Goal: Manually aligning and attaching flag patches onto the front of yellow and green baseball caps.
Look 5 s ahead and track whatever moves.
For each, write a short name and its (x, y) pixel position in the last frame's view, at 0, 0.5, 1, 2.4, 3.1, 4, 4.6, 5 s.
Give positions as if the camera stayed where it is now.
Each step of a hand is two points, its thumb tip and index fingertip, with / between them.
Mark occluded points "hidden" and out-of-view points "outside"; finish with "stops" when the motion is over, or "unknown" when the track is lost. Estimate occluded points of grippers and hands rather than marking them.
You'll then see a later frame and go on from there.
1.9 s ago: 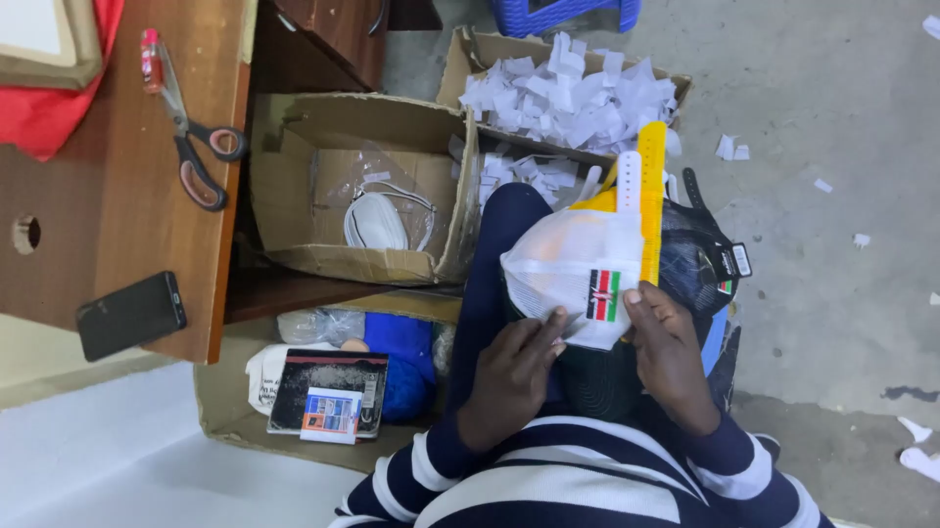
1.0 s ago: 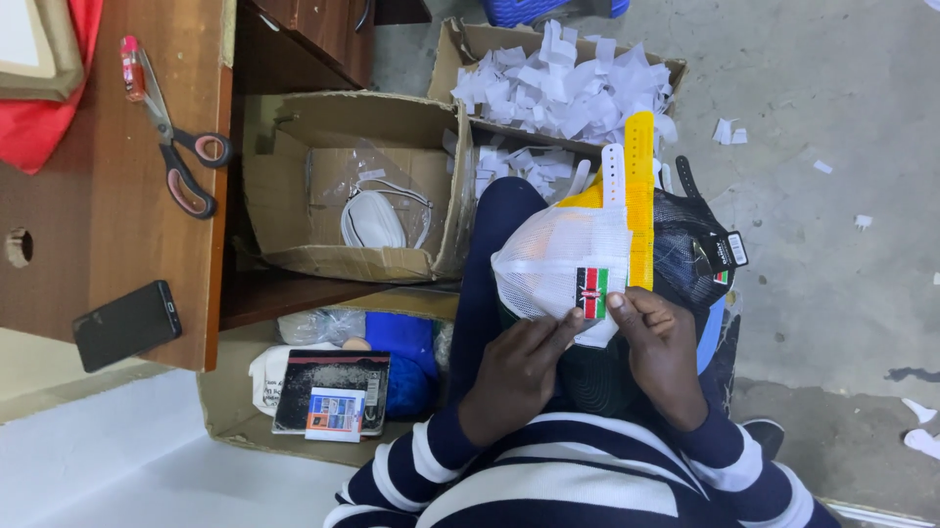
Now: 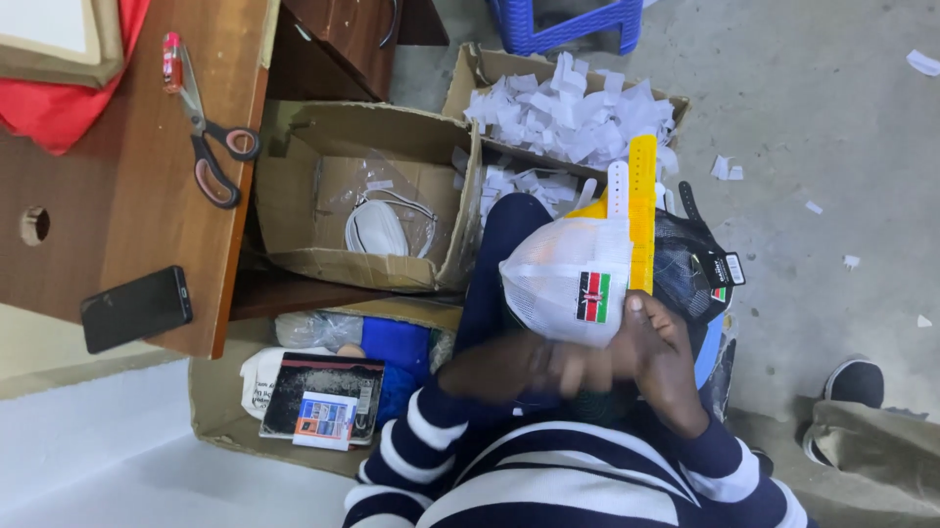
left hand: (565, 360)/(583, 373) (577, 338)/(577, 293) (578, 327)/(585, 291) (581, 328)/(588, 304) (577, 324)/(585, 304) (583, 323)/(587, 304) (576, 319)/(588, 306) (578, 318)/(585, 307)
right hand: (636, 293)/(599, 307) (601, 314)/(589, 287) (614, 307)/(592, 291) (617, 313)/(593, 299) stops

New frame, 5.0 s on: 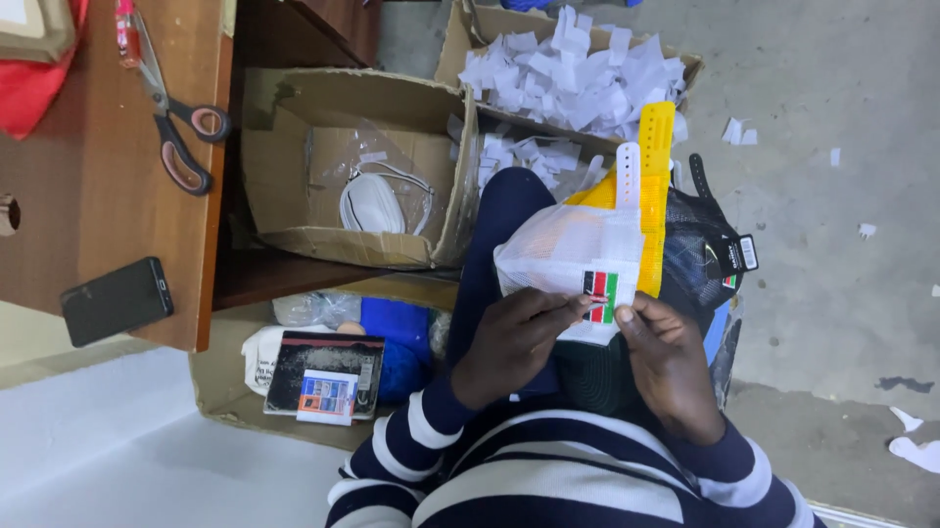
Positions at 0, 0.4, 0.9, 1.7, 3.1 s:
white mesh cap with green brim: (571, 267) (569, 265) (572, 266) (568, 267) (599, 281)
left hand: (573, 313)/(581, 302) (584, 322)/(595, 300) (580, 315)/(599, 296) (585, 327)/(584, 305) (554, 316)/(563, 274)
right hand: (618, 307)/(593, 291) (616, 307)/(593, 292) (617, 309)/(596, 290) (612, 316)/(605, 297) (666, 279)/(659, 282)

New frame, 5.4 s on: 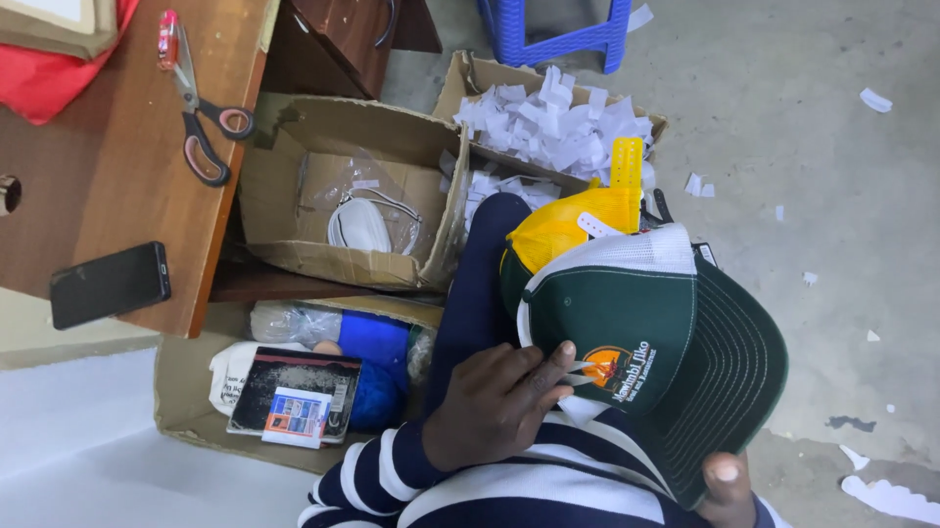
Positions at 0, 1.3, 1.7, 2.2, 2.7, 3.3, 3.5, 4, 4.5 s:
white mesh cap with green brim: (639, 345) (623, 344) (566, 357) (543, 352) (572, 350) (712, 244) (610, 258) (570, 263) (569, 239)
small thread snips: (576, 373) (498, 362) (425, 327) (430, 355) (436, 388) (381, 353) hidden hidden hidden
left hand: (568, 389)/(570, 349) (520, 345)/(535, 297) (443, 311)/(479, 274) (468, 408)/(492, 404) (474, 340)/(503, 326) (431, 344)/(451, 336) (534, 396)/(555, 385) (519, 304)/(525, 271) (555, 317)/(538, 289)
right hand: outside/(684, 494) outside/(646, 457) (557, 473)/(550, 374) (659, 363)/(575, 356) (611, 415)/(600, 328) (599, 359)/(562, 292) (525, 342)/(515, 305) (612, 342)/(592, 331) (567, 300)/(575, 303)

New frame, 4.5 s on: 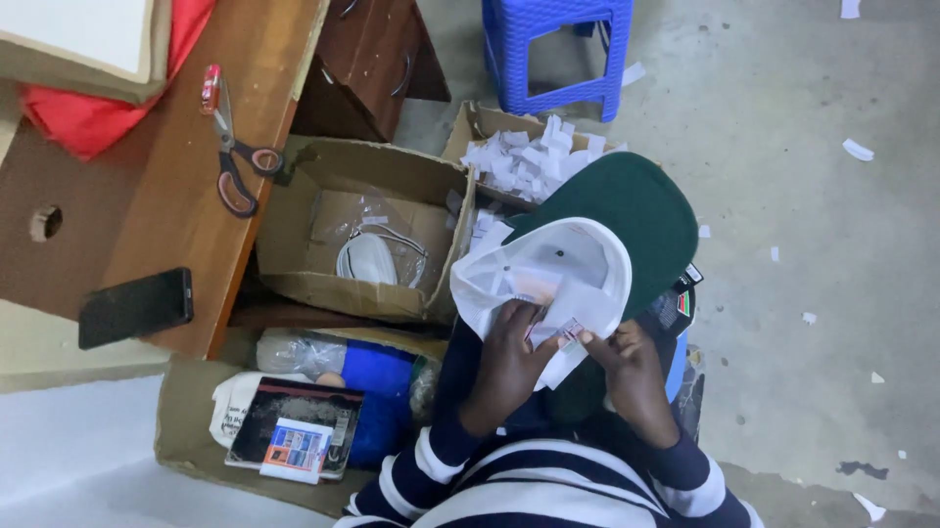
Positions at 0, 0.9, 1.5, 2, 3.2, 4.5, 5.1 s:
white mesh cap with green brim: (573, 264) (636, 266) (618, 259) (632, 265) (611, 245) (574, 266) (554, 282)
white embroidery backing paper: (570, 326) (605, 350) (616, 317) (594, 341) (569, 395) (597, 362) (601, 380)
left hand: (561, 336)/(544, 310) (408, 406)/(442, 437) (560, 339)/(545, 329) (557, 349)/(553, 355) (558, 412)/(553, 417) (575, 357)/(587, 331) (584, 385)/(591, 353)
right hand: (572, 321)/(579, 325) (641, 306)/(648, 312) (575, 313)/(594, 285) (586, 342)/(580, 329) (597, 311)/(601, 282) (594, 361)/(583, 356) (597, 377)/(576, 378)

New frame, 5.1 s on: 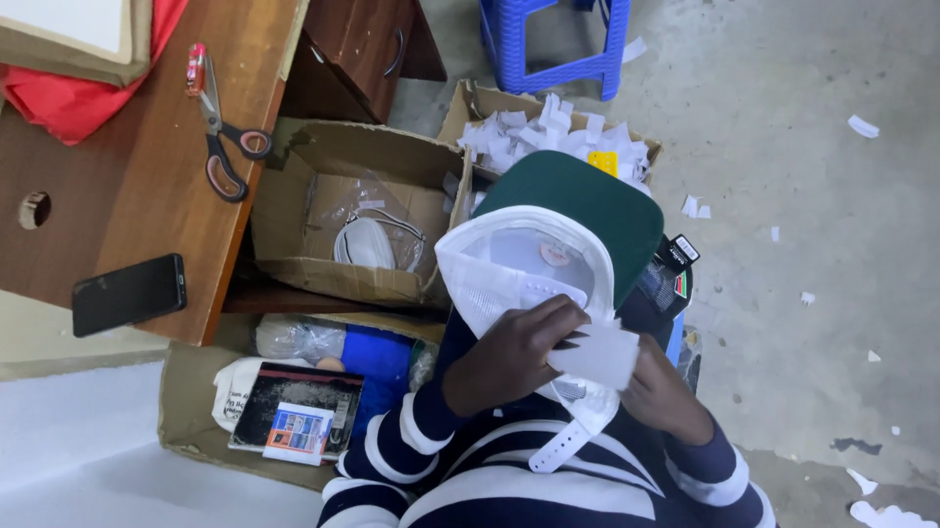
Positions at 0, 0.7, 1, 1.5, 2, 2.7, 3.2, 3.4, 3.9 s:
white mesh cap with green brim: (551, 261) (611, 277) (539, 246) (350, 317) (368, 362) (378, 348) stops
white embroidery backing paper: (596, 356) (318, 330) (495, 398) (305, 418) (438, 271) (563, 132) (558, 117) (575, 107) (579, 118)
left hand: (579, 363)/(587, 330) (373, 319)/(371, 291) (465, 391)/(520, 344) (275, 426)/(298, 379) (332, 335)/(338, 334) (588, 148)/(586, 159) (567, 110)/(572, 115) (601, 104)/(593, 131) (516, 178)/(518, 181)
right hand: (593, 354)/(572, 355) (627, 348)/(616, 316) (558, 333)/(545, 306) (551, 294)/(532, 283) (641, 279)/(632, 272) (570, 148)/(573, 107) (633, 105)/(639, 99) (580, 115)/(576, 113) (633, 130)/(628, 153)

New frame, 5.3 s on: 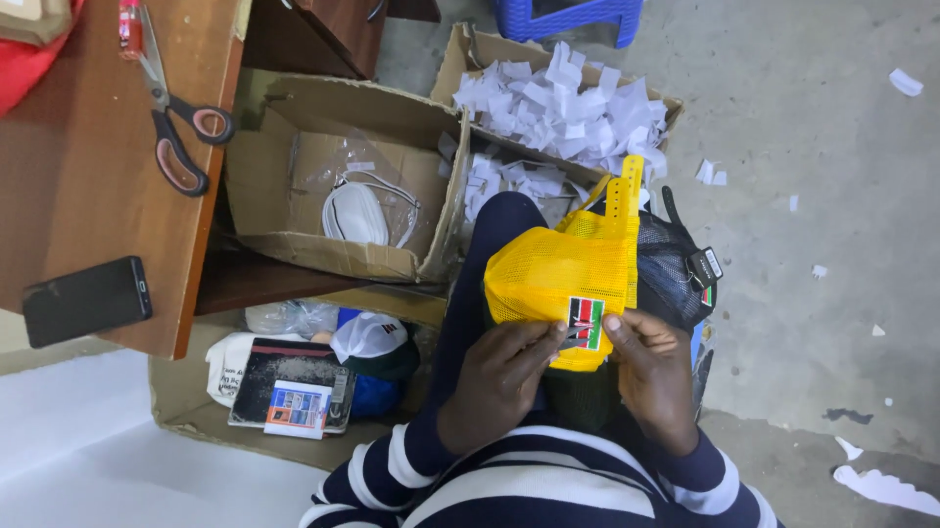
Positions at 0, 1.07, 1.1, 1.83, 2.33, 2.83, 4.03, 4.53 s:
yellow mesh cap with green brim: (561, 293) (561, 303) (563, 303) (557, 313) (434, 292) (557, 249) (583, 229) (581, 249)
white embroidery backing paper: hidden hidden hidden hidden (535, 316) (507, 308) (589, 310) (583, 342)
left hand: (555, 360)/(564, 326) (549, 361)/(564, 334) (549, 361)/(565, 333) (523, 377)/(512, 339) (426, 382)/(398, 384) (362, 377)/(385, 354) (564, 333)/(543, 290) (572, 379)/(573, 338)
right hand: (610, 326)/(595, 305) (607, 340)/(603, 323) (608, 339)/(604, 321) (661, 319)/(592, 302) (589, 415)/(561, 317) (647, 332)/(629, 321) (581, 327)/(574, 316) (611, 323)/(588, 317)

